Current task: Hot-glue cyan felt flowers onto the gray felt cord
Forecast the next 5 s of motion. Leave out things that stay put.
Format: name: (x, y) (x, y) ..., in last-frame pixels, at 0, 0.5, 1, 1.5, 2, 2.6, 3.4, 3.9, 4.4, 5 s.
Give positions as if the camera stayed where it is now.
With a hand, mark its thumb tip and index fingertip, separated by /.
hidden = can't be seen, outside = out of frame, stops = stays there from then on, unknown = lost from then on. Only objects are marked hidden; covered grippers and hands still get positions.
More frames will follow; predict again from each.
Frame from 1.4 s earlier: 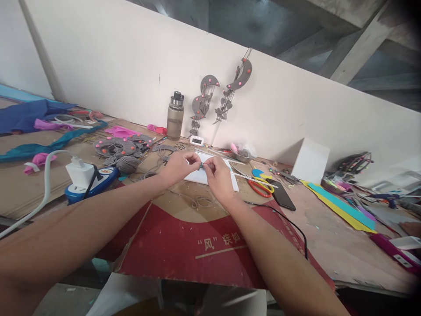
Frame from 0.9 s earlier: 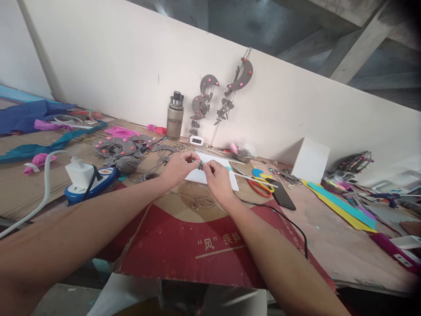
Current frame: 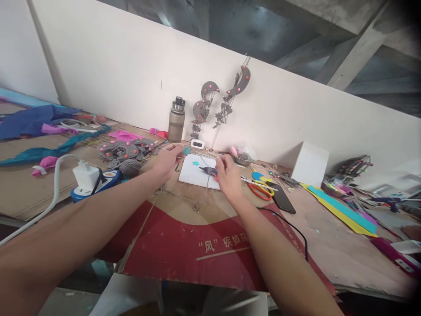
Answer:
blue hot glue gun: (210, 171) (215, 174) (220, 166) (214, 150) (212, 152) stops
gray cord with cyan felt flower: (186, 152) (175, 133) (188, 148) (186, 151) (186, 152) (187, 153) stops
left hand: (187, 147)/(184, 148) (172, 129)/(171, 133) (186, 144)/(185, 145) (185, 146)/(183, 147) (186, 147)/(184, 148) (187, 148)/(184, 150) stops
right hand: (219, 160)/(216, 164) (223, 168)/(227, 168) (222, 176)/(224, 175) (212, 166)/(214, 156) (210, 167)/(214, 152) (208, 166)/(211, 155) stops

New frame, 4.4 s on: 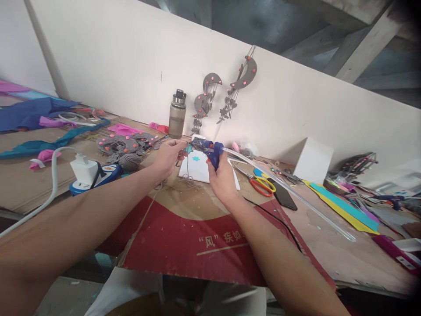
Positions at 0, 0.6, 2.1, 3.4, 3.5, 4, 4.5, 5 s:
blue hot glue gun: (211, 149) (211, 149) (211, 149) hidden hidden (216, 167) hidden hidden
gray cord with cyan felt flower: (189, 149) (189, 150) (188, 148) (190, 150) (191, 151) (198, 157) (204, 162) (207, 164)
left hand: (189, 144)/(185, 146) (189, 145)/(186, 147) (188, 144)/(184, 146) (189, 145)/(187, 147) (190, 146)/(189, 147) (199, 153)/(198, 154) (203, 160)/(202, 160) (206, 161)/(206, 162)

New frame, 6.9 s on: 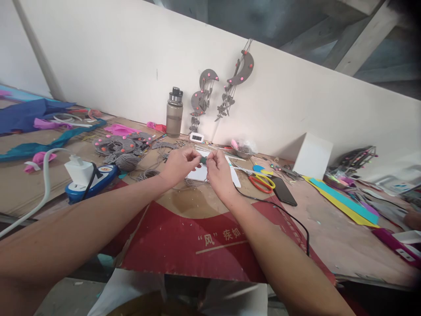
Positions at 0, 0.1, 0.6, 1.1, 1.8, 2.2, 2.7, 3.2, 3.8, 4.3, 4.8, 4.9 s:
gray cord with cyan felt flower: (203, 161) (202, 160) (202, 159) (203, 160) (203, 160) (207, 160) (205, 165) (198, 173) (198, 174) (200, 171) stops
left hand: (201, 158)/(202, 161) (201, 158)/(202, 161) (203, 156)/(201, 160) (203, 156)/(201, 159) (203, 156)/(202, 159) (204, 156)/(206, 158) (199, 161)/(197, 166) (197, 158)/(191, 171) (196, 157)/(190, 170) (195, 160)/(193, 162) (194, 162)/(192, 162) (194, 164)/(192, 163)

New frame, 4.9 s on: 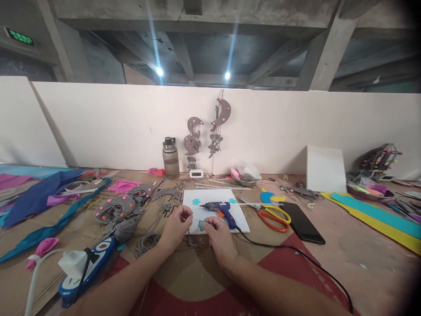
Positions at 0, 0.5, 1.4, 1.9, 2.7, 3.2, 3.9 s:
left hand: (193, 217)/(191, 215) (194, 220)/(193, 217) (194, 217)/(196, 217) (196, 214)/(197, 217) (197, 216)/(196, 224) (198, 216)/(197, 226) (195, 215)/(195, 222)

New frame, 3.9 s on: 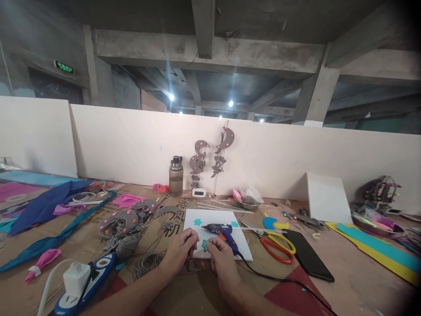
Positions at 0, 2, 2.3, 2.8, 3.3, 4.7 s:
gray cord with cyan felt flower: (205, 246) (205, 245) (206, 246) (204, 242) (204, 241) (189, 220)
left hand: (198, 235)/(198, 244) (205, 244)/(207, 242) (206, 243)/(205, 243) (204, 238)/(203, 241) (205, 237)/(203, 240) (187, 218)/(187, 220)
right hand: (206, 241)/(207, 248) (208, 242)/(207, 245) (207, 244)/(207, 246) (207, 245)/(208, 241) (208, 244)/(209, 239) (227, 233)/(229, 233)

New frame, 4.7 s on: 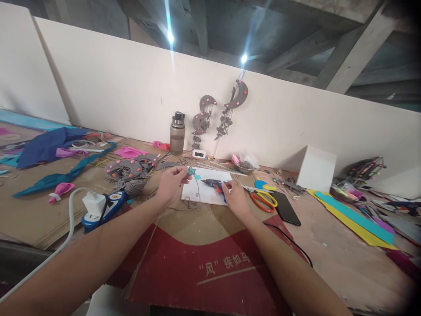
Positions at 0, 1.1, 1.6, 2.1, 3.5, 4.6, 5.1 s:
blue hot glue gun: (218, 184) (223, 177) (219, 179) (218, 180) hidden (219, 181) (217, 182)
gray cord with cyan felt flower: (191, 172) (197, 186) (195, 184) stops
left hand: (190, 170)/(189, 172) (197, 184)/(195, 186) (194, 181)/(193, 182) stops
right hand: (224, 186)/(225, 187) (224, 190)/(224, 183) (219, 191)/(220, 185) (218, 191)/(217, 180) unknown

